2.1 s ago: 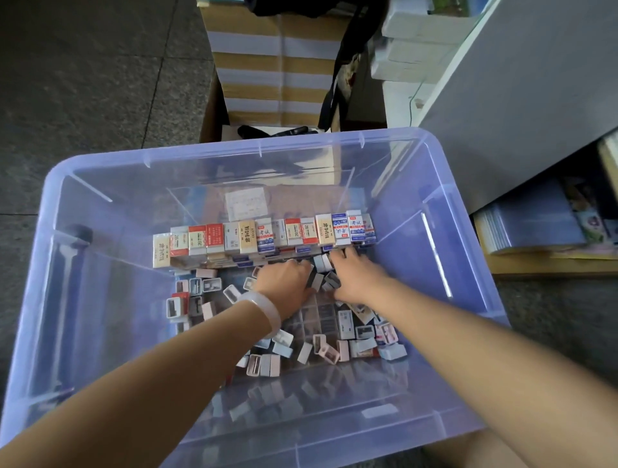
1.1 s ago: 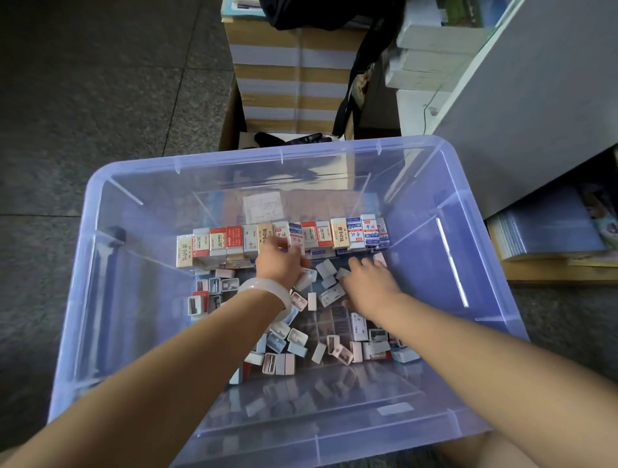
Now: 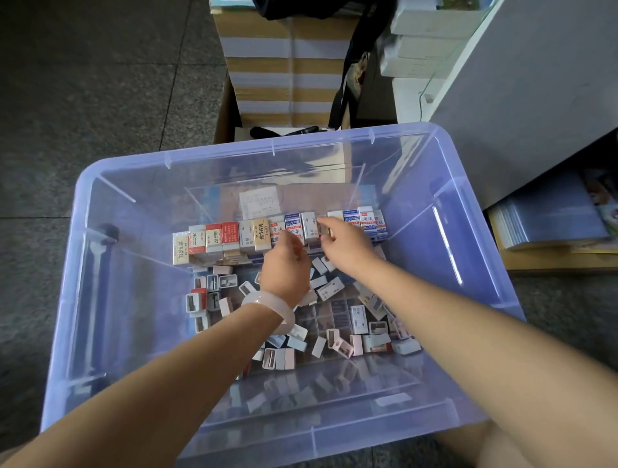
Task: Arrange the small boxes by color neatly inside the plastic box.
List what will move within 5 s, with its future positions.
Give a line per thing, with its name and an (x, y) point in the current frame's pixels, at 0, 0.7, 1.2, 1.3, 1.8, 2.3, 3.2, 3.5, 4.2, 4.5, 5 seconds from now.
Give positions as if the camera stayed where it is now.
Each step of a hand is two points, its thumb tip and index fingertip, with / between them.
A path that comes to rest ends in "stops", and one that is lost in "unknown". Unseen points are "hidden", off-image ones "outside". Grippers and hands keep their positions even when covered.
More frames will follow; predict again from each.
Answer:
white eraser: hidden hidden (372, 242) (371, 241) (331, 219) (313, 222) (319, 223) stops
white eraser: hidden hidden hidden hidden (312, 240) (296, 232) (285, 235) (287, 234) (325, 233) (334, 219) (332, 221)
white eraser: hidden hidden hidden hidden hidden hidden (325, 221) (322, 224) (338, 221) (351, 221) (350, 219)
left hand: (297, 248)/(298, 242) (318, 265)/(315, 262) (374, 288)/(361, 271) (372, 291)/(358, 284) (326, 239)/(319, 259) (311, 233)/(304, 247) (299, 235)/(295, 251) (300, 236)/(294, 251) (327, 237)/(328, 247) (337, 225)/(329, 227) (323, 226)/(327, 248)
right hand: (325, 233)/(315, 222) (359, 266)/(350, 255) (386, 238)/(383, 224) (382, 238)/(380, 224) (332, 224)/(339, 219) (330, 228)/(326, 214) (333, 228)/(331, 221) (336, 233)/(328, 227) (340, 221)/(341, 216) (360, 230)/(350, 223) (359, 230)/(350, 218)

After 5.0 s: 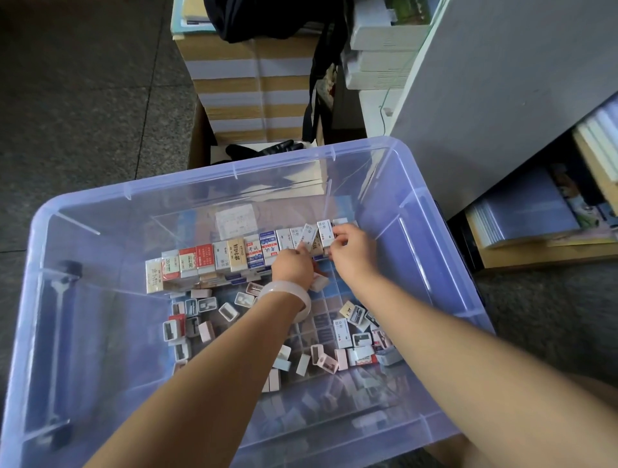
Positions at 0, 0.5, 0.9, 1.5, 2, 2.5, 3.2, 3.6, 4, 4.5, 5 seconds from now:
blue and white eraser: hidden hidden (311, 255) (344, 233) stops
left hand: (300, 241)/(306, 262) (303, 241)/(321, 260) (303, 252)/(303, 249) (248, 266)/(259, 261) (234, 280)/(245, 281) (220, 348)/(222, 351) (171, 397)/(219, 346) (178, 395)/(218, 344) (183, 405)/(215, 356) (184, 321)/(188, 315) (187, 324)/(185, 315)
right hand: (335, 243)/(326, 231) (341, 243)/(330, 236) (320, 251)/(311, 253) (336, 250)/(348, 238) (334, 250)/(335, 223) (300, 363)/(290, 346) (289, 344)/(284, 336) (230, 385)/(221, 370) (226, 404)/(224, 397) (265, 367)/(267, 370) (228, 362)/(225, 341)

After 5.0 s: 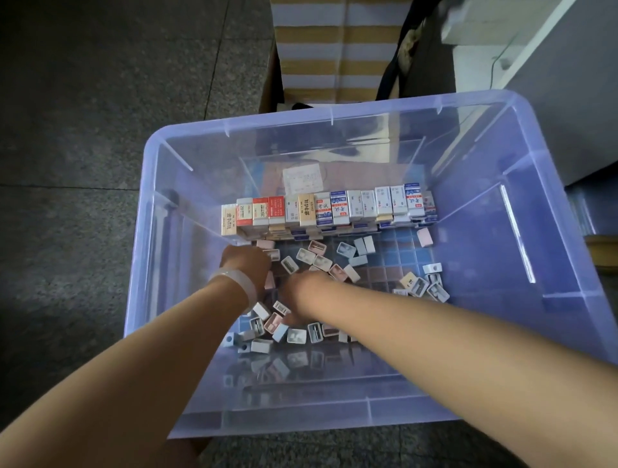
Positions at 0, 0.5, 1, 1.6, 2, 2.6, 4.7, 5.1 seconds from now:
red sleeved eraser: hidden hidden hidden hidden (332, 249) (367, 235) hidden (431, 199)
red sleeved eraser: hidden (331, 232) (427, 205) (425, 210) (417, 194) (390, 200) (405, 215) (418, 199)
left hand: (255, 270)/(252, 262) (264, 284)/(267, 279) (266, 284)/(268, 277) (256, 294)/(262, 289) (336, 245)/(324, 246) (377, 203)/(386, 215) unknown
right hand: (288, 311)/(285, 292) (332, 234)/(334, 242) (431, 201)/(419, 215) (422, 208)/(414, 211) (400, 206)/(404, 208) (395, 222)/(402, 227) (432, 186)/(416, 202) (423, 197)/(420, 204)

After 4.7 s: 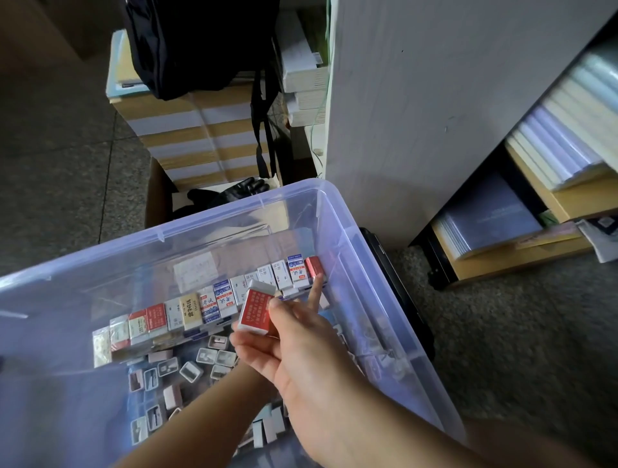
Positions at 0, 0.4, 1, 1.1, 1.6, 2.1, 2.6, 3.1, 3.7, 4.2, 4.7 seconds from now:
red sleeved eraser: (256, 310) (262, 293) (162, 386) (152, 384) (155, 355) (154, 355) (158, 347) (163, 351) (138, 351) (82, 411) (76, 403)
red sleeved eraser: hidden hidden (164, 415) (154, 408) (160, 378) (155, 377) (163, 370) (165, 377) (138, 389) (87, 450) (84, 438)
beige eraser: (314, 353) (314, 353) (314, 353) (314, 353) hidden hidden hidden hidden (205, 384) (125, 331) (124, 331)
right hand: (257, 286)/(278, 284) (270, 288)/(261, 300) (241, 348)/(225, 341) (284, 316)/(274, 313) (310, 377)/(302, 365) (324, 376)/(301, 364) (330, 381)/(315, 378) (318, 372)/(312, 368) (182, 355)/(177, 353) (123, 330)/(105, 323) (158, 331)/(128, 320)

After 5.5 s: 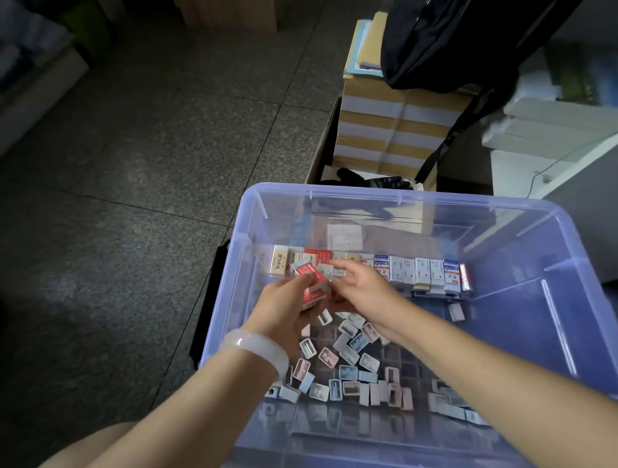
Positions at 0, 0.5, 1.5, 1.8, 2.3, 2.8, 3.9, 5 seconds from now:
red sleeved eraser: (311, 277) (316, 266) (309, 260) stops
red sleeved eraser: (315, 296) (296, 269) (295, 259) stops
red sleeved eraser: hidden (306, 289) (322, 283) (336, 268) (323, 259) stops
left hand: (314, 277)/(327, 283) (307, 272)/(307, 280) (317, 297)/(327, 287) (326, 281)/(340, 282) (310, 301)/(320, 305) (300, 281)/(298, 287) (378, 388)/(387, 397) (408, 393)/(413, 392)
right hand: (327, 281)/(322, 261) (327, 267)/(324, 252) (321, 281)/(322, 277) (341, 263)/(343, 255) (333, 263)/(331, 246) (399, 328)/(389, 320) (477, 387)/(462, 386) (457, 396)/(441, 382)

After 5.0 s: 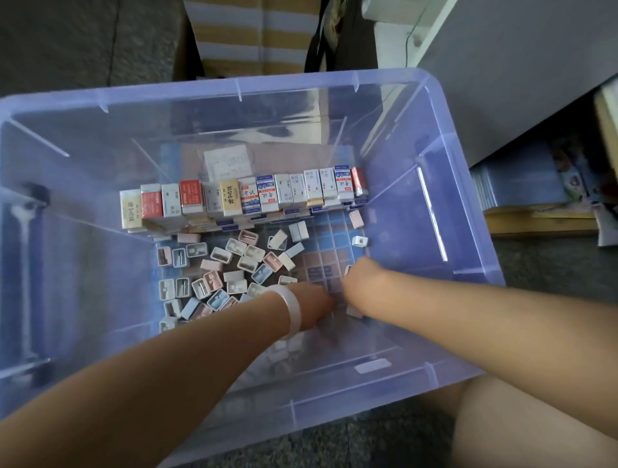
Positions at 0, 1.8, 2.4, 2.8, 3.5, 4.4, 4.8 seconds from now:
left hand: (318, 307)/(325, 304) (218, 208)/(216, 210) (196, 292)/(220, 247) (205, 297)/(234, 271) (130, 285)/(172, 287) (192, 270)/(203, 266) (232, 256)/(211, 231)
right hand: (361, 296)/(349, 288) (248, 207)/(237, 185) (314, 259)/(276, 248) (317, 271)/(292, 276) (325, 280)/(303, 289) (356, 299)/(328, 283) (339, 230)/(343, 201)

